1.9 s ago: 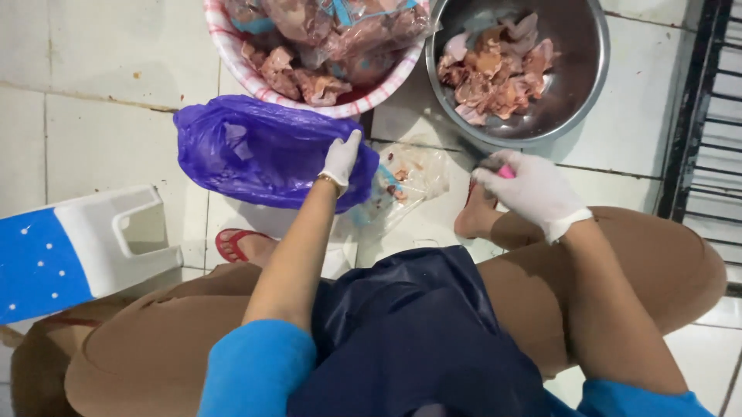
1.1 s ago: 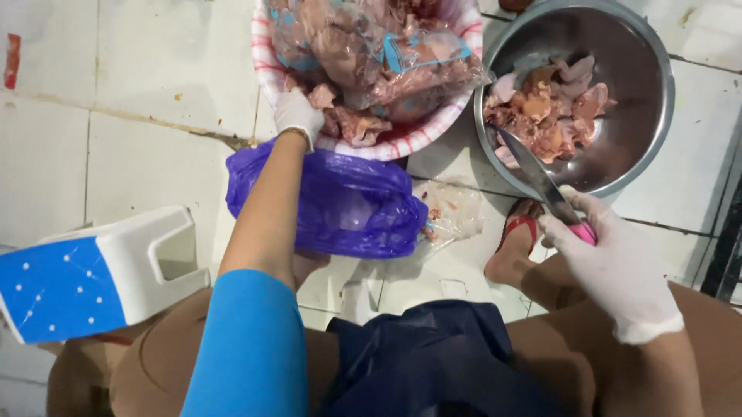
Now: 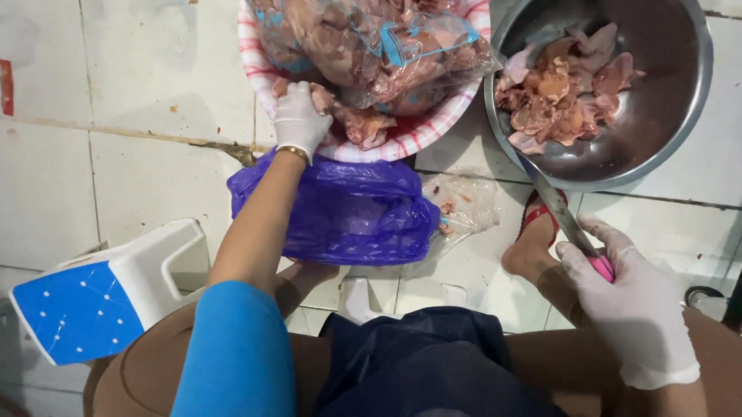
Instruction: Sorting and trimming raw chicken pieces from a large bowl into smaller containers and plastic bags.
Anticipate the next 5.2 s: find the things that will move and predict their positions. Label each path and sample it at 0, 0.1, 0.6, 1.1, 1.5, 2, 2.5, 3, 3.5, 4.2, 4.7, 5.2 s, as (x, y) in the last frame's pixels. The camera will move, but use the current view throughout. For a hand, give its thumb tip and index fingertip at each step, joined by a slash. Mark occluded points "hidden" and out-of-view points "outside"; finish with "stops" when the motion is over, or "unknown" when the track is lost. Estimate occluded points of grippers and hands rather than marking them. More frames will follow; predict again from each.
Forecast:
purple plastic bag: (336, 212) (336, 212) (336, 212) (336, 212) (336, 212) (336, 212) (336, 212) (301, 199) (322, 268) stops
knife with pink handle: (566, 218) (563, 214) (573, 221) (586, 233) (584, 237) (591, 241) (517, 233) (573, 237) (535, 271) (466, 290) (470, 304) (477, 296)
raw chicken piece, reddish and bony: (311, 97) (308, 96) (327, 108) (316, 100) (321, 98) (262, 60) (461, 251) (516, 257) (487, 314) (464, 274) (461, 277) (458, 284)
left hand: (321, 111)/(311, 92) (329, 96)/(301, 96) (326, 103)/(316, 99) (308, 85)/(298, 81) (308, 85)/(303, 73) (268, 56)/(266, 34) (469, 267)/(461, 240) (379, 248)/(365, 224) (503, 339)/(499, 309) (458, 281)/(466, 267) (458, 293)/(470, 267) (473, 282)/(472, 270)
right hand: (564, 244)/(580, 224) (563, 242)/(578, 223) (573, 251)/(582, 234) (587, 265)/(587, 246) (588, 271)/(587, 247) (589, 284)/(592, 239) (483, 229)/(484, 243) (532, 235)/(539, 240) (503, 281)/(496, 285) (472, 311)/(493, 274) (475, 318)/(489, 276) (490, 316)/(489, 284)

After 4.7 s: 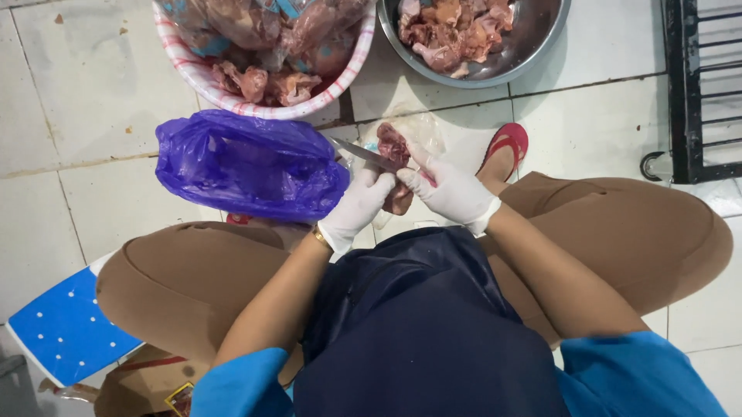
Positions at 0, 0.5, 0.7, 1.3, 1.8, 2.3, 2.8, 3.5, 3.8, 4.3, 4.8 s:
knife with pink handle: (387, 163) (391, 154) (392, 162) (400, 163) (390, 154) (388, 158) (392, 139) (389, 173) (384, 170) (412, 142) (384, 170)
raw chicken piece, reddish and bony: (395, 169) (393, 174) (397, 172) (396, 175) (398, 175) (395, 179) (390, 173) (387, 189) (385, 190) (394, 184) (388, 187)
left hand: (396, 183)/(402, 162) (403, 166)/(404, 161) (407, 178)/(411, 174) (404, 168)/(405, 166) (403, 164)/(405, 163) (399, 173)/(402, 182) (389, 172)/(391, 173) (400, 189)/(395, 198) (401, 199)/(396, 207) (404, 196)/(393, 194) (399, 205)/(397, 204)
right hand: (393, 171)/(397, 136) (404, 164)/(401, 145) (408, 172)/(405, 142) (407, 164)/(399, 143) (403, 168)/(406, 146) (403, 174)/(404, 150) (403, 154)/(410, 142) (397, 180)/(402, 147) (392, 183)/(399, 152) (424, 147)/(417, 144) (391, 178)/(398, 160)

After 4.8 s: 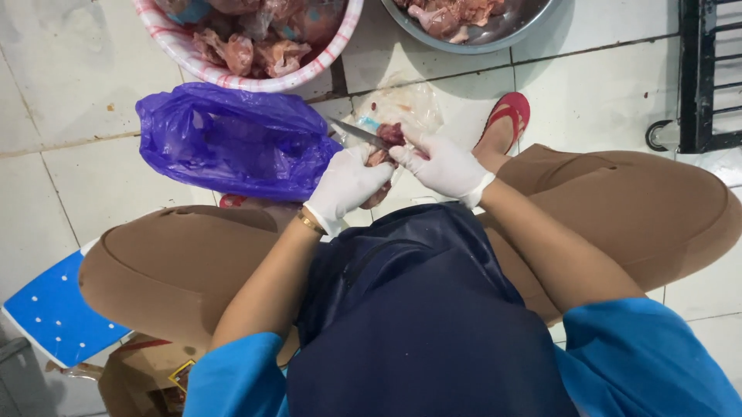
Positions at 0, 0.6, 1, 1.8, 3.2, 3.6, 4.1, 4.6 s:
knife with pink handle: (378, 140) (381, 115) (409, 112) (424, 131) (451, 85) (406, 104) (419, 84) (379, 135)
raw chicken piece, reddish and bony: (383, 159) (383, 145) (373, 138) (370, 124) (379, 120) (392, 127) (394, 127) (400, 125)
left hand: (394, 177)/(392, 177) (386, 159)/(380, 156) (377, 155)/(379, 141) (365, 144)/(366, 138) (383, 132)/(386, 132) (384, 148)/(382, 147) (397, 149)/(387, 149) (389, 146)/(394, 151)
right hand: (386, 149)/(393, 129) (394, 132)/(398, 121) (420, 113)/(422, 107) (424, 103)/(402, 163) (437, 102)/(440, 57) (426, 108)/(434, 156) (421, 116)/(415, 99) (401, 150)/(397, 135)

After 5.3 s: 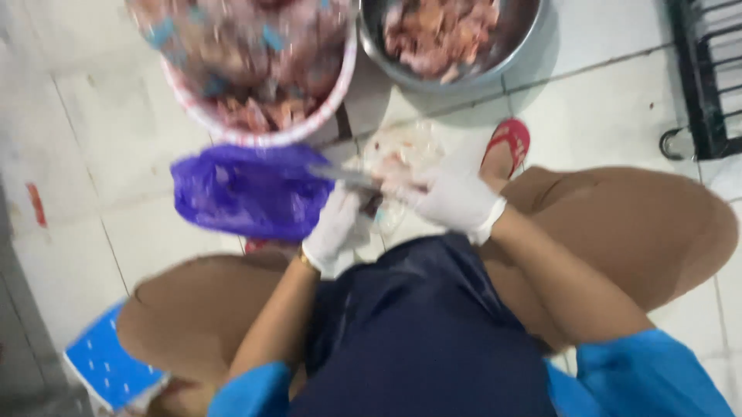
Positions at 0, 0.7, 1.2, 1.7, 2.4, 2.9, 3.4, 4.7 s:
knife with pink handle: (365, 181) (374, 168) (390, 124) (357, 151) (368, 176) (376, 192) (393, 152) (536, 25)
raw chicken piece, reddish and bony: (385, 180) (341, 161) (351, 143) (338, 141) (370, 171) (379, 184) (386, 180) (420, 7)
left hand: (364, 189)/(372, 180) (338, 210)/(343, 198) (344, 198)/(358, 204) (323, 205)/(332, 189) (402, 152)/(404, 163) (388, 193)/(402, 205) (386, 193)/(394, 188) (449, 51)/(445, 24)
right hand: (392, 189)/(396, 186) (391, 176)/(379, 148) (409, 131)/(392, 103) (364, 158)/(370, 96) (430, 125)/(416, 124) (395, 191)/(380, 178) (419, 154)/(418, 175) (516, 50)/(515, 27)

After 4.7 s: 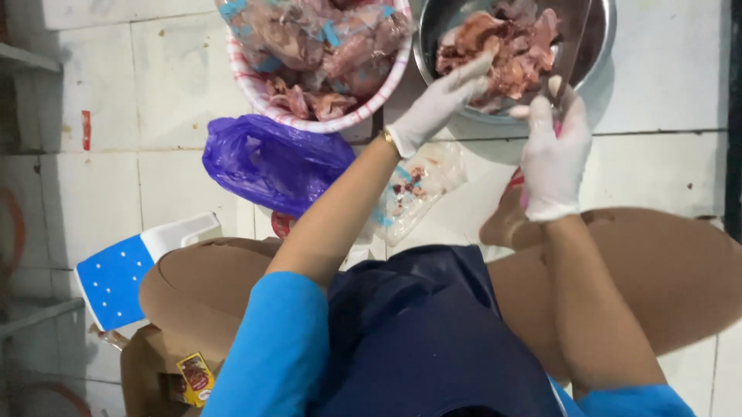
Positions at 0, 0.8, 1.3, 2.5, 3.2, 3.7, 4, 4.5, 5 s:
knife with pink handle: (568, 81) (467, 90) (472, 97) (404, 152) (414, 155) (410, 172) (428, 147) (441, 157) (435, 153)
raw chicken piece, reddish and bony: (478, 35) (472, 17) stops
raw chicken wing piece: hidden (287, 91) (262, 84) (377, 176) (386, 183) (392, 187) (398, 183) stops
raw chicken piece with pale skin: hidden hidden (288, 108) (467, 48) stops
left hand: (486, 85)/(490, 58) (306, 93)/(281, 80) (269, 79)/(268, 76) (363, 192)/(372, 169) (397, 177)/(393, 159) (417, 200)/(405, 167) (404, 191)/(394, 164) (391, 184)/(392, 161) (403, 195)/(398, 161)
right hand: (543, 100)/(549, 79) (457, 102)/(465, 95) (459, 101)/(462, 91) (365, 189)/(370, 173) (381, 176)/(394, 146) (368, 190)/(380, 190) (403, 163)/(409, 160) (418, 159)/(423, 168) (409, 182)/(417, 172)

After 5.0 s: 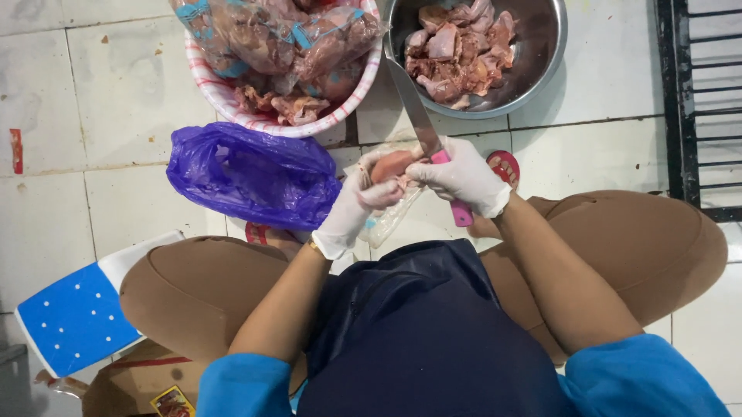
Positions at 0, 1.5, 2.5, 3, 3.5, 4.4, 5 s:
knife with pink handle: (430, 142) (404, 132) (387, 150) (414, 119) (413, 165) (429, 154) (458, 130)
raw chicken wing piece: (392, 171) (386, 186) (389, 183) (386, 188) (361, 189) (386, 181) (401, 146)
left hand: (399, 187)/(389, 155) (398, 189)/(393, 185) (401, 172)/(397, 170) (409, 179)/(404, 171) (349, 177)/(360, 155) (355, 147)/(364, 172) (402, 176)/(406, 182)
right hand: (407, 173)/(413, 163) (423, 153)/(414, 127) (389, 159)/(396, 142) (408, 127)/(414, 127) (409, 154)/(418, 185) (401, 171)/(403, 164) (430, 147)/(423, 135)

